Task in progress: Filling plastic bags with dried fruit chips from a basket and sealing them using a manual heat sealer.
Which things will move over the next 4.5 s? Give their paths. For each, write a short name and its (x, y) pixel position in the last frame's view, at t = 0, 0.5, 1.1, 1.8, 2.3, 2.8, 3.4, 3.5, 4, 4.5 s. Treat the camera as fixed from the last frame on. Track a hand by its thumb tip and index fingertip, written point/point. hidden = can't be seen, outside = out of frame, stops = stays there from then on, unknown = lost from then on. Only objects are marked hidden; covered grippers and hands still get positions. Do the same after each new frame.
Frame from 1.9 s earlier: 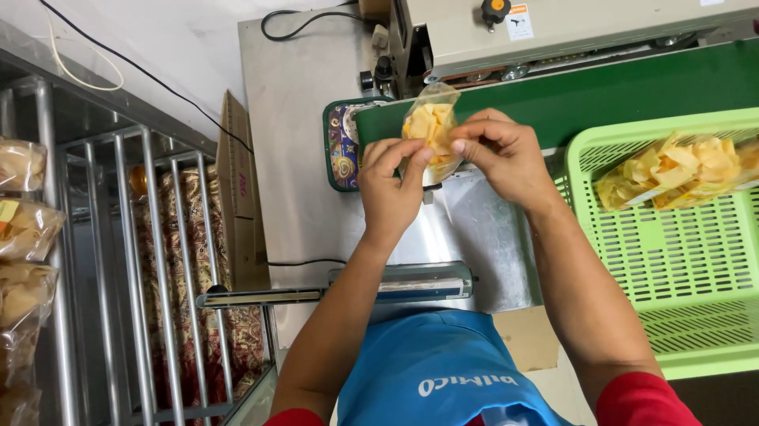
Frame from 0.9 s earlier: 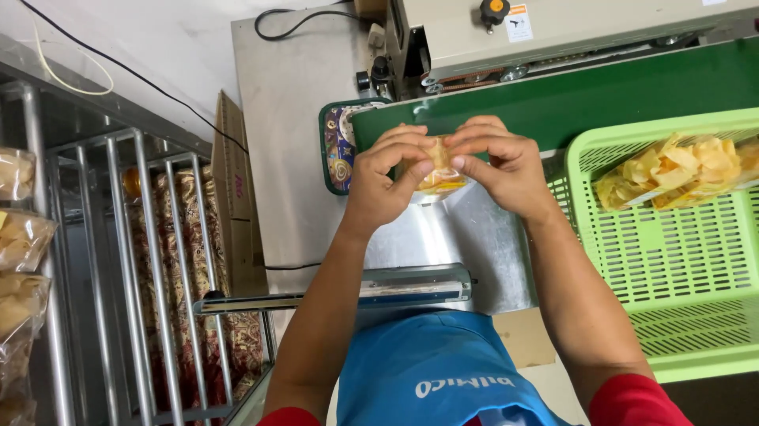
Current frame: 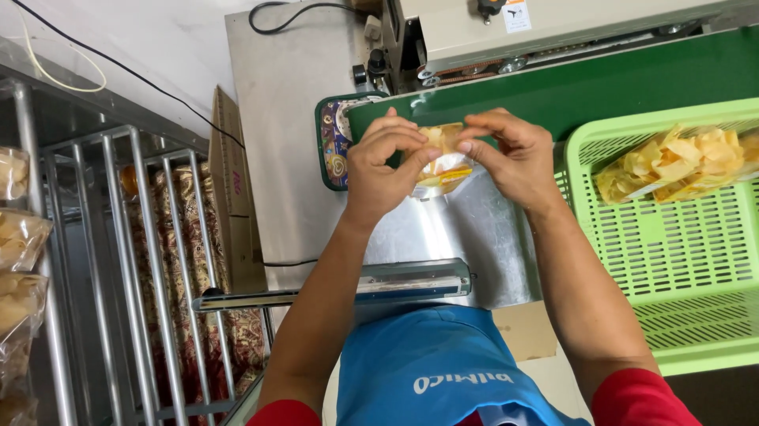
bag of chips with yellow label: (441, 160) (441, 159) (440, 160) (432, 167) (437, 149) (426, 149) (416, 151) (416, 150) (434, 180) (418, 254)
left hand: (443, 149)/(424, 150) (427, 157)/(428, 128) (430, 145)/(427, 129) (428, 142)/(431, 144) (428, 134)/(425, 142) (422, 131)/(417, 123) (405, 119)/(402, 115) (404, 118)/(401, 113) (418, 171)/(421, 168) (394, 231)/(397, 227)
right hand: (457, 146)/(467, 112) (460, 145)/(465, 111) (457, 146)/(466, 116) (437, 141)/(441, 136) (445, 150)/(446, 121) (446, 124)/(446, 116) (439, 113)/(437, 115) (439, 112)/(437, 114) (458, 161)/(453, 163) (425, 224)/(417, 221)

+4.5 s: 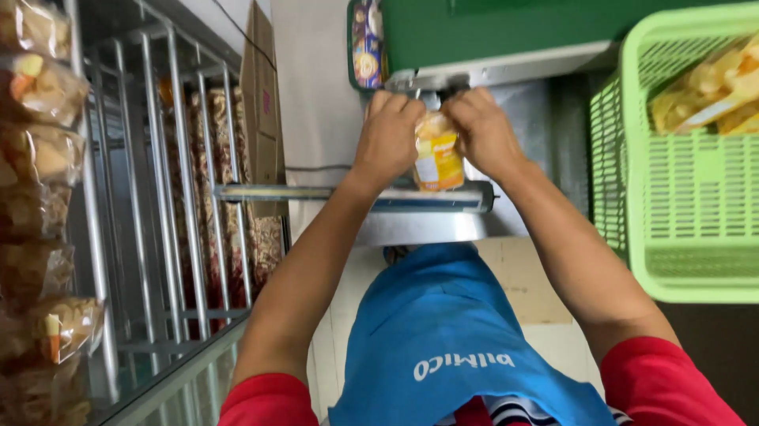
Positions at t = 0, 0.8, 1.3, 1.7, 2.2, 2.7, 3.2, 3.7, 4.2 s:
bag of chips with yellow label: (438, 151) (401, 147) (385, 164) (385, 169) (382, 167) (382, 166) (379, 164) (389, 160) (387, 157)
manual heat sealer lever arm: (282, 193) (282, 193) (282, 193) (282, 193) (282, 193) (282, 193) (282, 193) (251, 231) (417, 205)
left hand: (415, 124)/(419, 121) (392, 184)/(392, 188) (377, 213)/(382, 210) (382, 221)/(384, 219) (384, 233)/(380, 220) (392, 236)/(382, 217) (403, 242)/(399, 214) (400, 245)/(403, 232) (405, 244)/(401, 214)
right hand: (449, 119)/(441, 114) (420, 189)/(413, 190) (410, 212)/(405, 209) (408, 219)/(405, 213) (408, 218)/(405, 214) (410, 217)/(410, 215) (398, 213)/(393, 211) (309, 237)/(289, 223) (442, 173)/(454, 181)

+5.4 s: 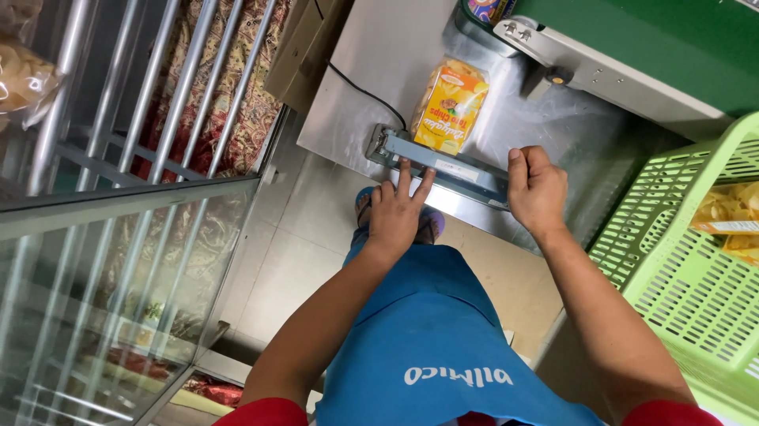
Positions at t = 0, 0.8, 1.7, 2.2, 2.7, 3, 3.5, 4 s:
bag of chips with yellow label: (451, 108) (451, 105) (455, 108) (449, 108) (453, 110) (452, 106) (441, 51) outside
manual heat sealer lever arm: (457, 169) (456, 168) (277, 105) (305, 111) stops
left hand: (413, 198)/(432, 169) (415, 198)/(432, 169) (398, 195)/(409, 184) (422, 132)/(421, 86) (466, 118)/(447, 79) (464, 115)/(451, 86) (451, 65)/(433, 15) (266, 21)/outside
right hand: (519, 152)/(514, 164) (525, 155)/(518, 164) (292, 126)/(289, 100) (435, 177)/(445, 162) (449, 178)/(446, 168) (456, 174)/(446, 164) (467, 146)/(483, 123) (450, 158)/(448, 141)

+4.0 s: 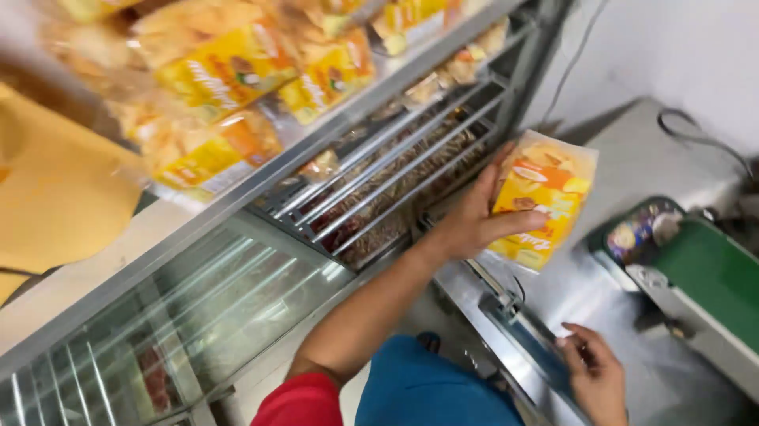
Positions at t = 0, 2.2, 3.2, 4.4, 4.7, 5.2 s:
bag of chips with yellow label: outside outside (741, 299) (738, 307) (729, 309) (721, 298)
right hand: (562, 342)/(564, 328) outside outside (728, 304)/outside (719, 309)/outside (709, 301)/outside

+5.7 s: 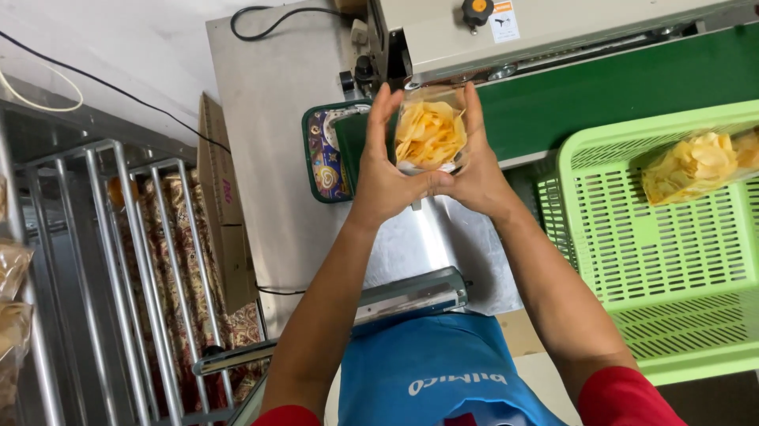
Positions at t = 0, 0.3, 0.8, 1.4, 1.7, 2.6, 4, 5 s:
bag of chips with yellow label: (429, 131) (424, 141) (412, 133) (410, 132) (421, 122) (410, 122) (427, 147) (444, 150)
left hand: (457, 184)/(386, 89) (446, 188)/(380, 97) (447, 189)/(375, 96) (420, 165)/(367, 120) (412, 162)/(377, 120) (407, 124)/(397, 119) (438, 151)/(420, 137) (447, 165)/(437, 111)
right hand: (415, 184)/(467, 88) (417, 188)/(441, 111) (420, 178)/(430, 124) (415, 171)/(434, 115) (433, 161)/(462, 112) (425, 123)/(427, 111) (436, 150)/(459, 85) (465, 144)/(480, 92)

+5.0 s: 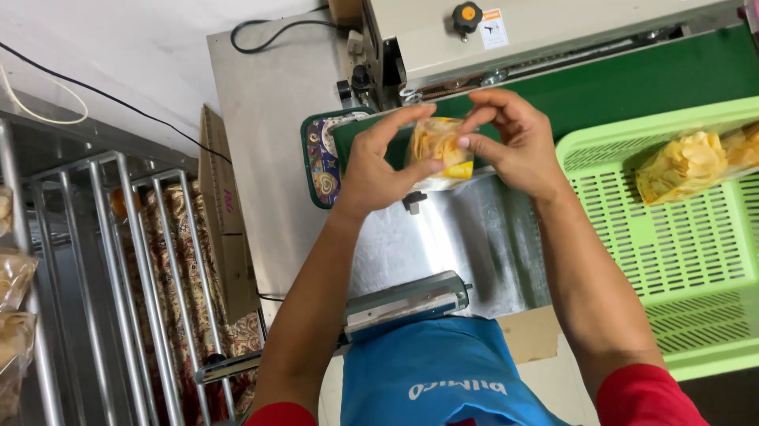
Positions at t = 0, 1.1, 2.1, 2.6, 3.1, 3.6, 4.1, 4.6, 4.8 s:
bag of chips with yellow label: (440, 151) (450, 155) (445, 159) (435, 167) (434, 162) (436, 153) (429, 150) (431, 156) (436, 154)
left hand: (441, 164)/(431, 112) (435, 132)/(413, 138) (446, 144)/(438, 127) (431, 149)/(432, 144) (426, 144)/(423, 139) (430, 146)/(421, 122) (436, 163)/(411, 156) (436, 162)/(423, 154) (430, 150)/(416, 148)
right hand: (459, 144)/(472, 94) (459, 130)/(477, 90) (458, 136)/(457, 120) (448, 152)/(448, 141) (445, 142)/(443, 139) (444, 145)/(447, 112) (452, 157)/(458, 148) (443, 150)/(442, 140) (445, 148)/(456, 111)

